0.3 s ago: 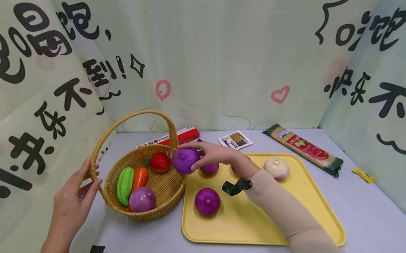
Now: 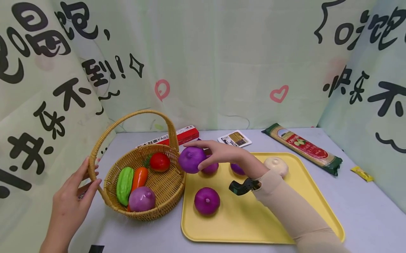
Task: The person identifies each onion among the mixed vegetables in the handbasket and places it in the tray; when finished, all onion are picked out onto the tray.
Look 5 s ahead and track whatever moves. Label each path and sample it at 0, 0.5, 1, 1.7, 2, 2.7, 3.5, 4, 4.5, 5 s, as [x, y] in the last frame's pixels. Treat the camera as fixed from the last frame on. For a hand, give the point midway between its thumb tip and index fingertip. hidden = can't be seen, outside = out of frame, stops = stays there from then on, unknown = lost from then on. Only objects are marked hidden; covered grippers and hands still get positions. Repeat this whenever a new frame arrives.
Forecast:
dark purple onion: [192, 160] [200, 161] [208, 164] [220, 171] [224, 173] [230, 174] [239, 179] [243, 188] [246, 201] [247, 201]
right hand: [196, 156] [204, 158] [212, 161] [224, 168] [229, 169] [234, 170] [243, 174] [247, 184] [250, 196] [251, 195]

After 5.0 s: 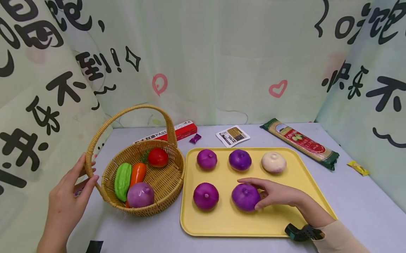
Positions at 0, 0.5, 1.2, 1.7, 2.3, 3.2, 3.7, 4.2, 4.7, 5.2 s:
right hand: [250, 191] [255, 183] [256, 175] [247, 168] [235, 163] [217, 164] [205, 163] [189, 161] [173, 163] [157, 171]

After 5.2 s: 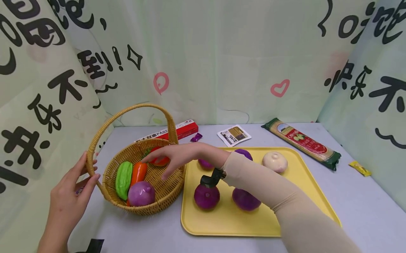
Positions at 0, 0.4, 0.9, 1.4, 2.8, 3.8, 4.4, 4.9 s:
light purple onion: [141, 195] [141, 195] [141, 195] [141, 194] [144, 185] [155, 174] [163, 173] [167, 171]
right hand: [158, 170] [147, 171] [147, 181] [145, 189] [147, 185] [156, 172] [163, 171] [167, 170]

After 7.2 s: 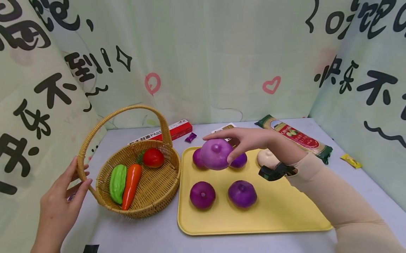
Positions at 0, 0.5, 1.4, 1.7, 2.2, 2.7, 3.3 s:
light purple onion: [216, 154] [232, 154] [259, 154] [268, 156] [278, 166] [282, 180] [286, 191]
right hand: [220, 150] [235, 150] [264, 150] [272, 152] [282, 162] [285, 175] [288, 185]

